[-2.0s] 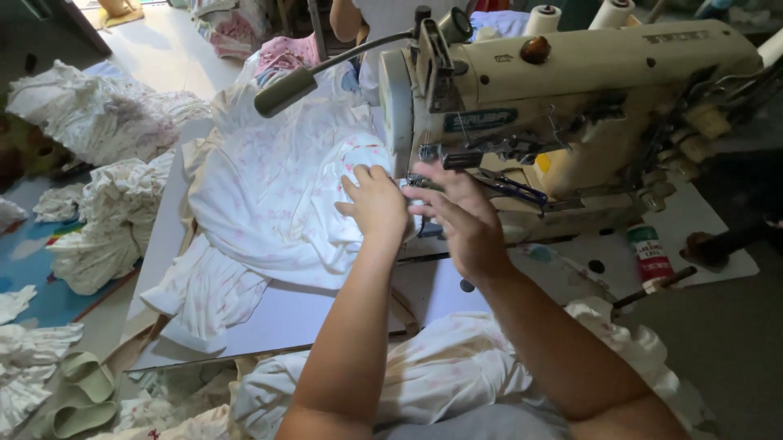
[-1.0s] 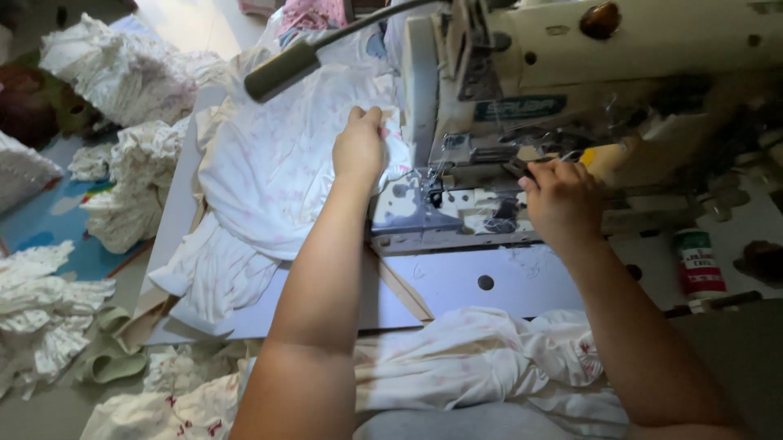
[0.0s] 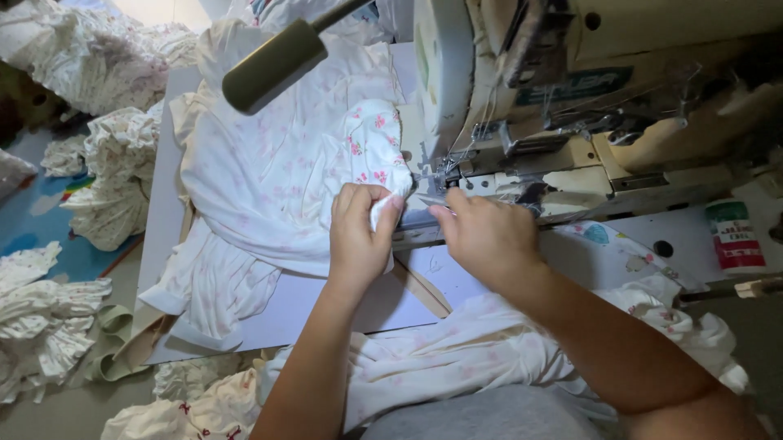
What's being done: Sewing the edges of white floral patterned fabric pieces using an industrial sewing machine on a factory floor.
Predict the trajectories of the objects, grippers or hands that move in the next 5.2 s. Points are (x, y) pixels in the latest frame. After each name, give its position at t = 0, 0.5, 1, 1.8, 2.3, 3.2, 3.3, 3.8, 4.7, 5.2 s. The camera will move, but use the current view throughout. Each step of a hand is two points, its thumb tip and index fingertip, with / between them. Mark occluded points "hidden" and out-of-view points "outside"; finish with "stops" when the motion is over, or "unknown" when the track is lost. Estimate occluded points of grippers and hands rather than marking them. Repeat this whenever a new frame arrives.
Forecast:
white floral garment: (294, 177) (301, 189) (287, 203) (293, 219) (291, 219) (281, 224) (284, 229) (449, 257) (476, 348) (476, 357)
white floral garment: hidden hidden hidden hidden hidden hidden hidden (233, 183) (253, 200) (287, 217)
blue-handled thread snips: (440, 203) (594, 145) (586, 174) (480, 253) (455, 297) (568, 148) (560, 148) (570, 153) (588, 161) (588, 161)
left hand: (401, 202)/(392, 204) (420, 245)/(425, 248) (388, 301)/(414, 307) (402, 303)/(385, 335) (408, 293)/(384, 335) (424, 313)/(409, 321) (423, 319)/(401, 327) (309, 262)/(306, 236) (275, 326)/(265, 322) (275, 324)/(273, 284)
right hand: (440, 212)/(464, 215) (583, 166)/(580, 150) (597, 194)/(593, 180) (455, 265)/(467, 280) (452, 312)/(457, 277) (560, 145)/(577, 134) (572, 157)/(576, 137) (528, 368)/(497, 325) (602, 344)/(591, 330) (580, 325)/(572, 307)

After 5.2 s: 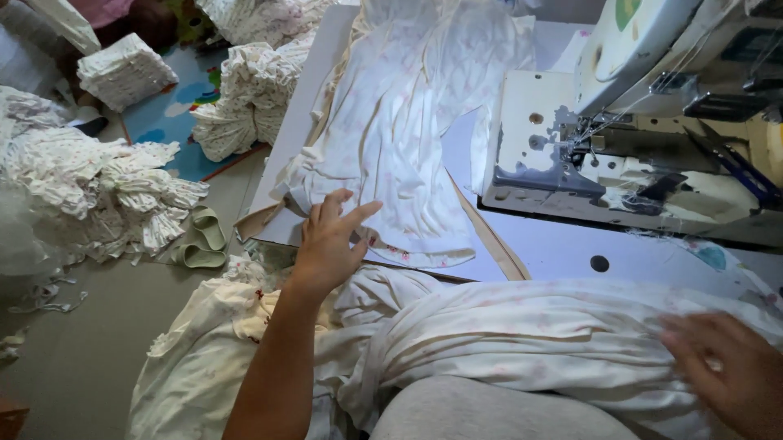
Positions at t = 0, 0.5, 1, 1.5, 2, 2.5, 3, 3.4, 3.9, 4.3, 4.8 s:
white floral garment: (538, 336) (635, 295) stops
white floral garment: (404, 153) (404, 134) (430, 144) (471, 140) (491, 127) (484, 137) (481, 139) (486, 135) (492, 140) (454, 139) (448, 160)
left hand: (367, 242)/(376, 206) (389, 239)/(382, 237) (401, 205)/(406, 184) (521, 122)/(524, 122) (554, 112)/(545, 114) (549, 113)/(545, 108) (558, 116)/(550, 107) (554, 77)/(552, 79) (516, 239)/(507, 207) (353, 218)/(370, 207) (341, 275)/(354, 261)
right hand: (663, 339)/(656, 322) (434, 244)/(425, 226) (530, 200)/(508, 182) (573, 240)/(546, 235) (568, 239)/(555, 266) (560, 241)/(558, 269) (559, 242)/(557, 270) (563, 211)/(542, 217) (567, 183)/(544, 191) (519, 199)/(518, 185) (487, 230)/(488, 208)

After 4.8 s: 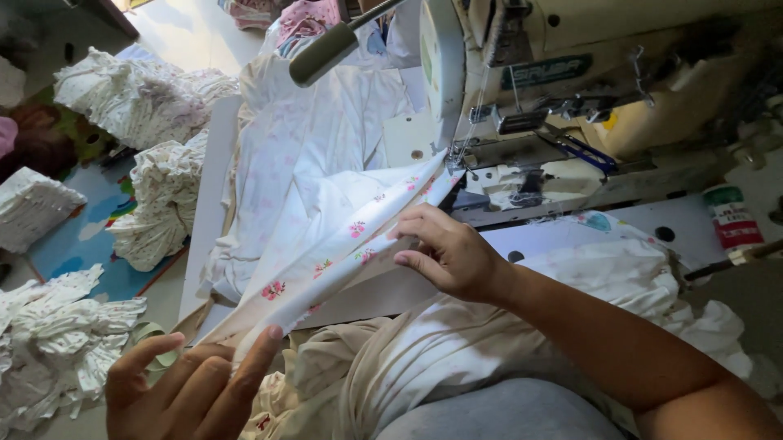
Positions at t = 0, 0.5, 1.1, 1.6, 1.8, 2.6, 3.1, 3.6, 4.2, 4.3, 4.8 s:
white floral garment: (343, 208) (384, 186) (376, 168) (387, 160) (391, 168) (342, 223) (380, 185) (378, 166) (388, 164) (377, 166) (319, 210)
left hand: (264, 347)/(273, 329) (417, 210)/(423, 218) (419, 182)/(409, 156) (408, 138)/(399, 124) (394, 132)/(393, 123) (267, 331)/(250, 331) (435, 202)/(425, 189) (424, 180)/(415, 154) (401, 141)/(403, 128) (375, 161)/(383, 155) (209, 378)/(210, 357)
right hand: (399, 258)/(393, 238) (471, 299)/(463, 292) (482, 270)/(476, 260) (471, 217)/(466, 213) (465, 197)/(460, 192) (443, 311)/(446, 302) (495, 312)/(487, 303) (482, 276)/(475, 264) (463, 208)/(457, 204) (461, 204)/(456, 201) (393, 250)/(383, 240)

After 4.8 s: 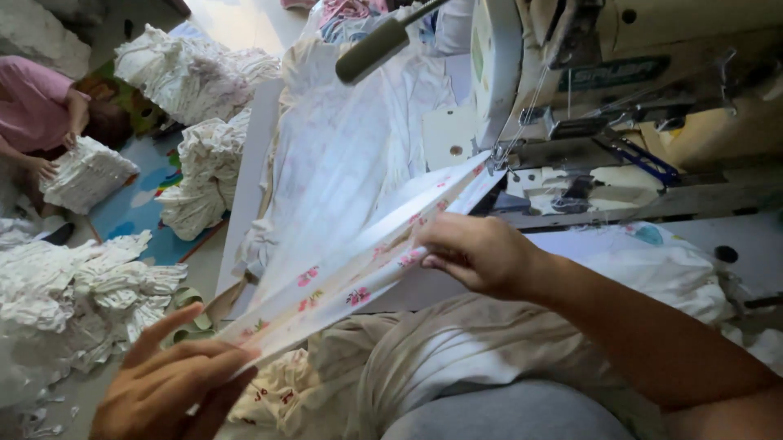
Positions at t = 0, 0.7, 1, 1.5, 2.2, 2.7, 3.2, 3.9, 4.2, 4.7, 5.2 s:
white floral garment: (361, 214) (389, 197) (378, 206) (427, 193) (420, 178) (424, 159) (393, 189) (423, 188) (418, 180) (415, 169) (415, 181)
left hand: (251, 370)/(253, 351) (289, 315)/(300, 306) (282, 339)/(291, 326) (385, 228)/(382, 246) (473, 193)/(463, 163) (458, 144)/(452, 123) (332, 272)/(332, 250) (459, 215)/(462, 226) (468, 188)/(466, 165) (464, 157)/(463, 145) (421, 140)/(431, 140)
right hand: (431, 257)/(421, 246) (457, 230)/(449, 218) (437, 238)/(428, 225) (509, 311)/(506, 300) (517, 282)/(510, 272) (509, 217)/(498, 214) (501, 204)/(496, 200) (503, 311)/(492, 305) (526, 316)/(521, 308) (515, 275)/(509, 265) (501, 269)/(493, 258)

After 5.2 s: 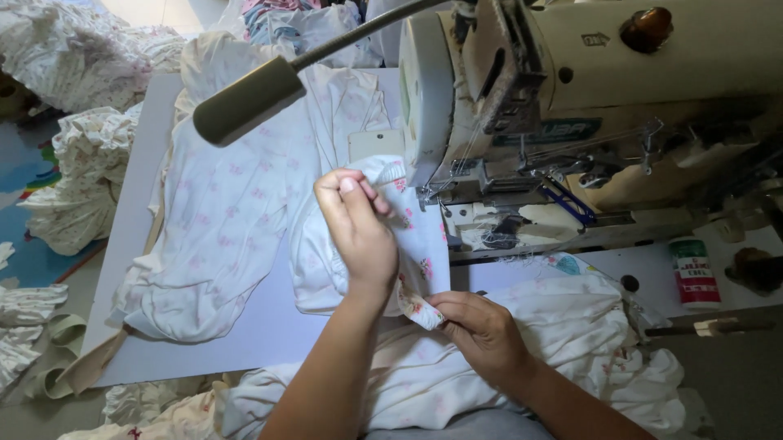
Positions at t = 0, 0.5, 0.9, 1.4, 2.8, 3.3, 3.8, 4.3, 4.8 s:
white floral garment: (343, 220) (342, 215) (344, 210) (346, 203) (345, 234) (347, 214) (357, 196) (354, 205) (351, 200)
left hand: (348, 180)/(360, 178) (395, 192)/(420, 169) (404, 189)/(408, 159) (396, 137)/(400, 134) (394, 232)/(395, 252) (398, 221)/(392, 190) (384, 157)/(380, 135) (336, 212)/(344, 204) (353, 272)/(360, 274)
right hand: (437, 321)/(429, 310) (451, 324)/(440, 316) (456, 314)/(438, 310) (443, 276)/(434, 270) (423, 368)/(434, 368) (455, 360)/(444, 352) (443, 290)/(433, 279) (433, 265)/(429, 266) (538, 203)/(556, 185)

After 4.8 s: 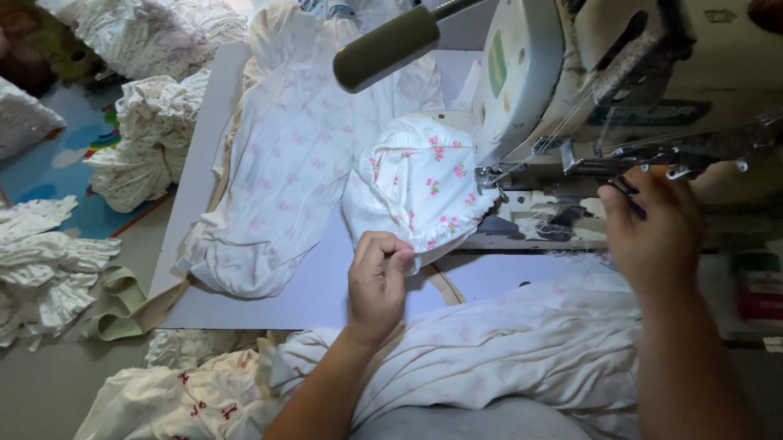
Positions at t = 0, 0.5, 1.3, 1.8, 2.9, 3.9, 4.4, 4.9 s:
white floral garment: (410, 177) (411, 177) (419, 180) (407, 250) (408, 241) (419, 252) (403, 199) (404, 177)
blue-handled thread snips: (624, 196) (582, 247) (483, 308) (459, 374) (628, 187) (629, 193) stops
left hand: (405, 247)/(411, 251) (400, 268)/(406, 272) (411, 259)/(407, 249) (395, 395)/(404, 402) (390, 370)/(383, 370) (372, 406)/(330, 431) (457, 211)/(451, 199) (452, 185)/(449, 157)
right hand: (597, 197)/(620, 180) (588, 254)/(580, 242) (480, 319)/(489, 314) (465, 391)/(470, 381) (623, 224)/(621, 183) (485, 342)/(480, 328) (510, 345)/(499, 333) (501, 309)/(492, 302)

